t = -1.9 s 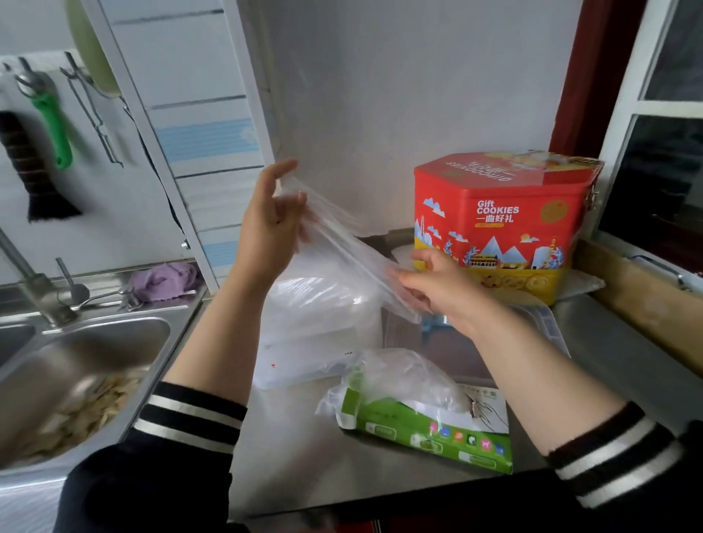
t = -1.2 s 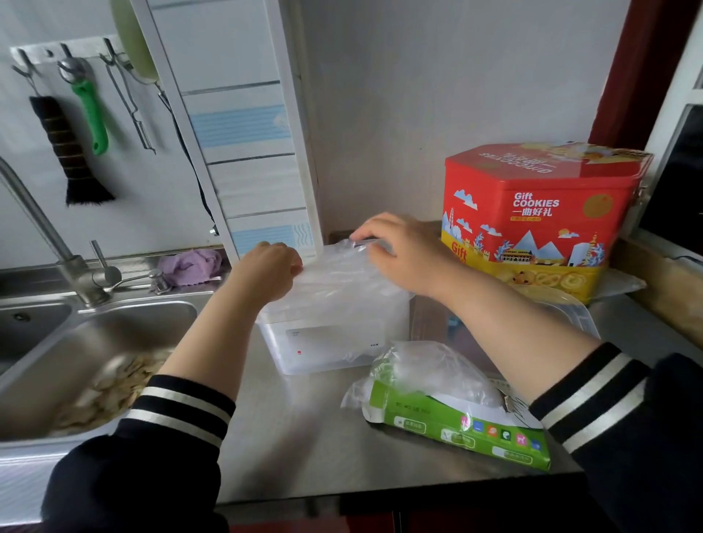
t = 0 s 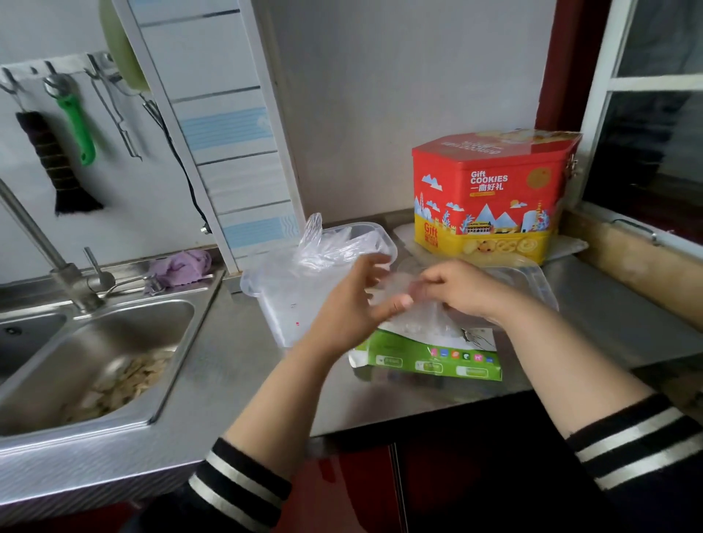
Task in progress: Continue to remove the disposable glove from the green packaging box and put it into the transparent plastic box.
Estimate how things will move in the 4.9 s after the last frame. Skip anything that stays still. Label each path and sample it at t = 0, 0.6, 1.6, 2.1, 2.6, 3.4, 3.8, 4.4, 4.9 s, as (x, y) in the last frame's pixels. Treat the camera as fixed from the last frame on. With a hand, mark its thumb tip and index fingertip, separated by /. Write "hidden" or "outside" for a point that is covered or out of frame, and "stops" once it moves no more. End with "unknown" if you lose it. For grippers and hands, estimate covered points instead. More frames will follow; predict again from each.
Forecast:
green glove packaging box: (426, 354) (439, 358) (427, 350) (427, 350) (427, 350) (427, 350) (427, 350) (442, 364) (448, 366)
clear disposable glove: (412, 306) (412, 289) (359, 234) (323, 205) (317, 249) (326, 247) (330, 256) stops
left hand: (416, 303)/(396, 264) (431, 351)/(401, 324) (324, 167)/(386, 217) (299, 216)/(304, 199) (270, 264)/(281, 226) (319, 250)/(308, 261) (339, 284)/(335, 284) (422, 331)/(418, 315) (429, 350)/(420, 327)
right hand: (403, 286)/(411, 300) (416, 261)/(409, 262) (351, 276)/(361, 218) (333, 288)/(325, 234) (309, 264)/(324, 268) (335, 241)/(344, 257) (388, 269)/(389, 271) (411, 338)/(411, 338) (427, 328)/(428, 334)

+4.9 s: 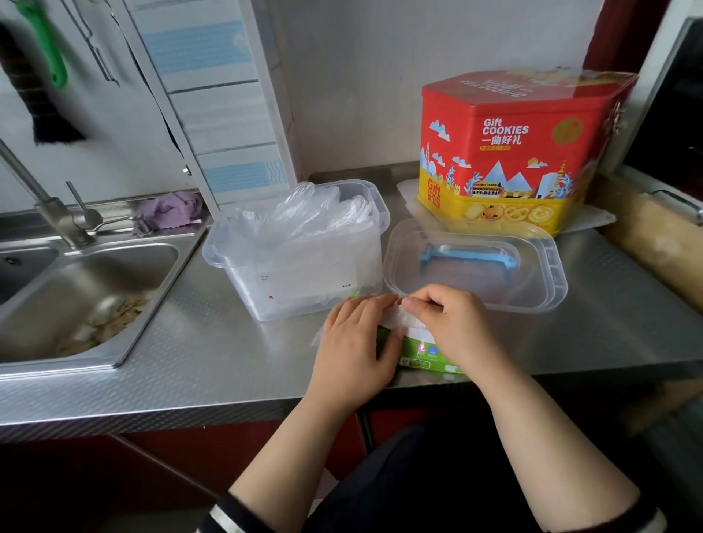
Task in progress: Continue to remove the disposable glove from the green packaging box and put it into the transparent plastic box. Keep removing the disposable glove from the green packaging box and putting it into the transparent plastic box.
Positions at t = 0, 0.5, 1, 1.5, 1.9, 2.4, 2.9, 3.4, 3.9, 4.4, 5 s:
clear disposable glove: (404, 316) (412, 310) (414, 314) (409, 304) (414, 297) (456, 186) (384, 225) (369, 232) (325, 192) (288, 194) (261, 212)
clear disposable glove: hidden hidden hidden hidden hidden hidden hidden hidden (422, 256) (418, 247) (442, 235)
left hand: (399, 325)/(396, 299) (398, 324)/(390, 290) (401, 326)/(387, 286) (400, 326)/(381, 293) (402, 328)/(388, 301) (404, 330)/(389, 299) (419, 176)/(410, 193) (364, 147)/(374, 162) (311, 133)/(313, 142) (245, 172)/(228, 146) (282, 133)/(259, 133)
right hand: (403, 300)/(403, 307) (391, 303)/(398, 304) (420, 286)/(417, 292) (420, 264)/(422, 274) (410, 265)/(428, 285) (514, 98)/(474, 161) (403, 196)/(404, 152) (366, 198)/(365, 133) (378, 168)/(393, 161) (380, 147)/(387, 153) (430, 66)/(418, 87)

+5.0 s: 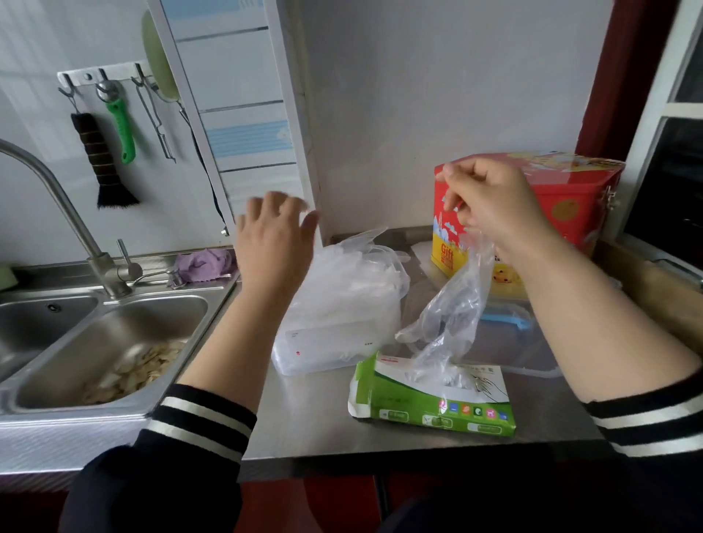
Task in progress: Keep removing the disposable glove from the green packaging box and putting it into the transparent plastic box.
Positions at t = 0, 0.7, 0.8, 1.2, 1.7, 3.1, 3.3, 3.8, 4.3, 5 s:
clear disposable glove: (459, 302) (454, 280) (458, 274) (441, 298) (433, 312) (334, 227) (306, 252) (316, 280) (319, 291) (334, 287)
left hand: (321, 212)/(300, 210) (449, 240)/(442, 244) (443, 240)/(437, 248) (445, 264)/(419, 255) (425, 246)/(426, 262) (295, 195)/(294, 193) (261, 246)/(285, 236) (293, 299)/(286, 291) (299, 305)/(293, 294) (412, 330)/(412, 317)
right hand: (445, 167)/(436, 181) (446, 231)/(448, 225) (465, 227)/(460, 238) (442, 239)/(444, 249) (492, 235)/(452, 252) (411, 215)/(401, 194) (329, 266)/(323, 250) (318, 302)/(320, 291) (320, 300)/(330, 290) (416, 373)/(430, 351)

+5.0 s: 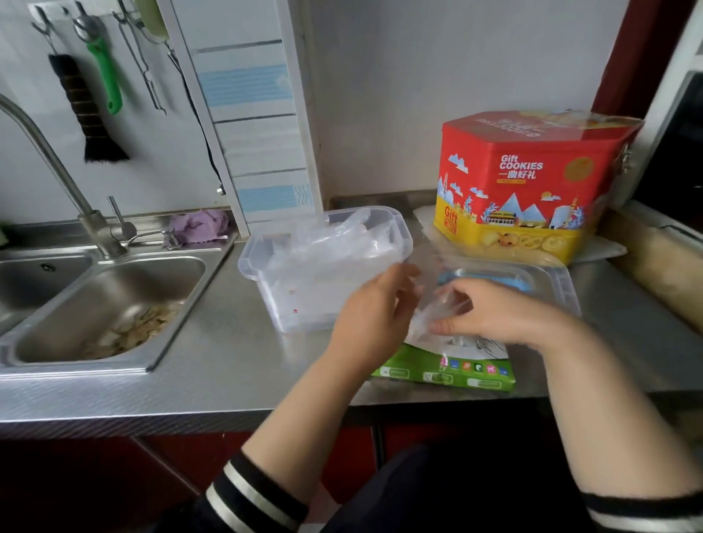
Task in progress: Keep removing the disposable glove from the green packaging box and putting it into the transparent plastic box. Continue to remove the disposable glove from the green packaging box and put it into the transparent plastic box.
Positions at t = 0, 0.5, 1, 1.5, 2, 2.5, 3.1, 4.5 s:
clear disposable glove: (433, 312) (438, 319) (502, 264) (457, 321) (442, 327) (455, 345) (402, 274) (356, 244)
left hand: (415, 287)/(416, 275) (454, 354)/(422, 304) (452, 351)/(426, 298) (450, 250)/(441, 257) (410, 234)/(402, 242) (443, 272)/(409, 210) (364, 195)/(370, 190) (454, 363)/(429, 297)
right hand: (418, 330)/(433, 310) (429, 288)/(429, 312) (518, 193)/(503, 194) (470, 233)/(454, 240) (427, 294)/(421, 283) (434, 292)/(422, 280) (431, 264)/(433, 231) (428, 328)/(426, 325)

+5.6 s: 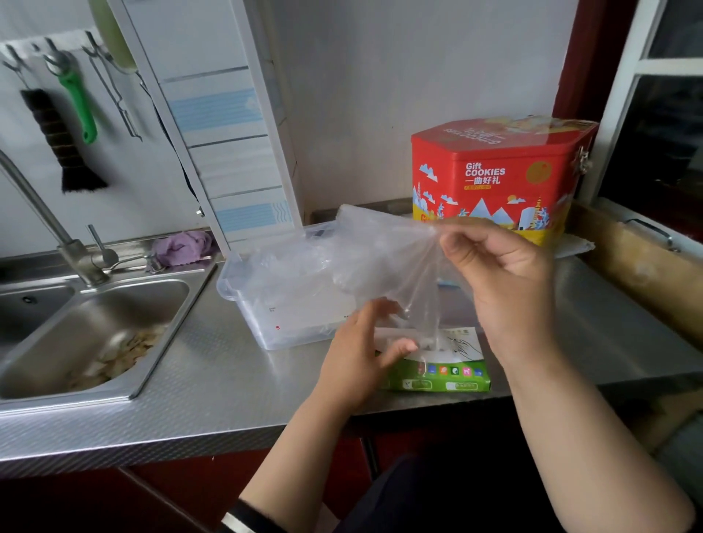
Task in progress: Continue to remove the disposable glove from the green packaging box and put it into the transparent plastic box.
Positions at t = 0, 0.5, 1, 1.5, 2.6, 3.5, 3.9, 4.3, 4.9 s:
green glove packaging box: (426, 363) (406, 361) (406, 361) (406, 361) (409, 367) (423, 366) (392, 359) stops
clear disposable glove: (393, 262) (397, 256) (313, 236) (310, 249) (310, 249) (310, 249) (310, 249) (310, 249) hidden
clear disposable glove: hidden hidden hidden (413, 338) (403, 343) (427, 279) (391, 255) (440, 223) (301, 241)
left hand: (419, 338)/(398, 319) (384, 210)/(397, 207) (253, 232)/(256, 202) (248, 223)/(259, 201) (426, 372)/(396, 314) (421, 373)/(391, 323) (346, 271)/(400, 291) (395, 218)/(414, 224) (255, 239)/(243, 209)
right hand: (442, 234)/(434, 224) (416, 274)/(427, 238) (409, 313)/(412, 287) (401, 337)/(403, 321) (402, 331)/(403, 337) (475, 244)/(463, 241) (428, 274)/(424, 256) (380, 324)/(393, 264) (319, 240)/(337, 257)

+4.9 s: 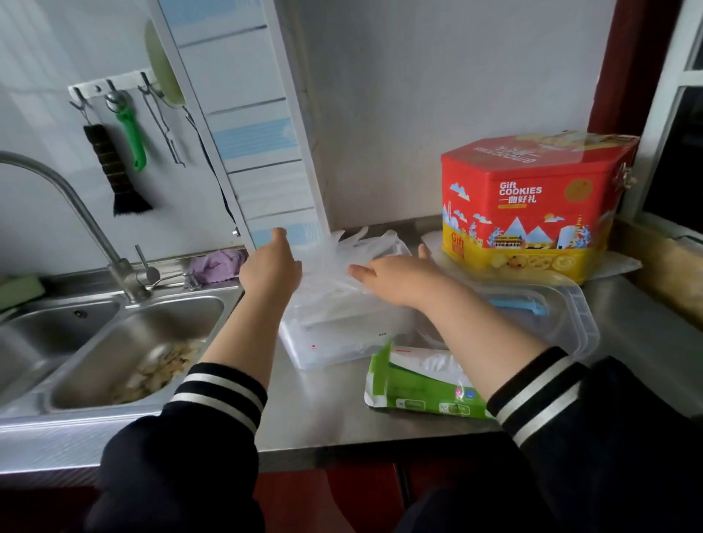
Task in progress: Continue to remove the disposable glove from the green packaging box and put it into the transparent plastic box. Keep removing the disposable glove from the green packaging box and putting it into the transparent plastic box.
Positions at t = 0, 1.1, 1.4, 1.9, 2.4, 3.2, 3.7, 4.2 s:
green glove packaging box: (431, 385) (460, 395) (464, 394) (463, 400) (464, 396) (473, 408) stops
clear disposable glove: (335, 264) (353, 269) stops
clear disposable glove: hidden (441, 364) (454, 361) (432, 357) (463, 321) (465, 334) (449, 333) (454, 317)
left hand: (290, 261)/(279, 233) (465, 383)/(430, 335) (468, 385)/(427, 329) (467, 387)/(417, 324) (466, 386)/(433, 350) (412, 315)/(413, 310) (447, 321)/(443, 328) (460, 328)/(441, 304)
right hand: (353, 263)/(370, 279) (441, 344)/(441, 354) (487, 300)/(477, 309) (426, 340)/(427, 348) (497, 287)/(478, 291) (431, 323)/(420, 309) (449, 301)/(441, 302) (476, 283)/(454, 272)

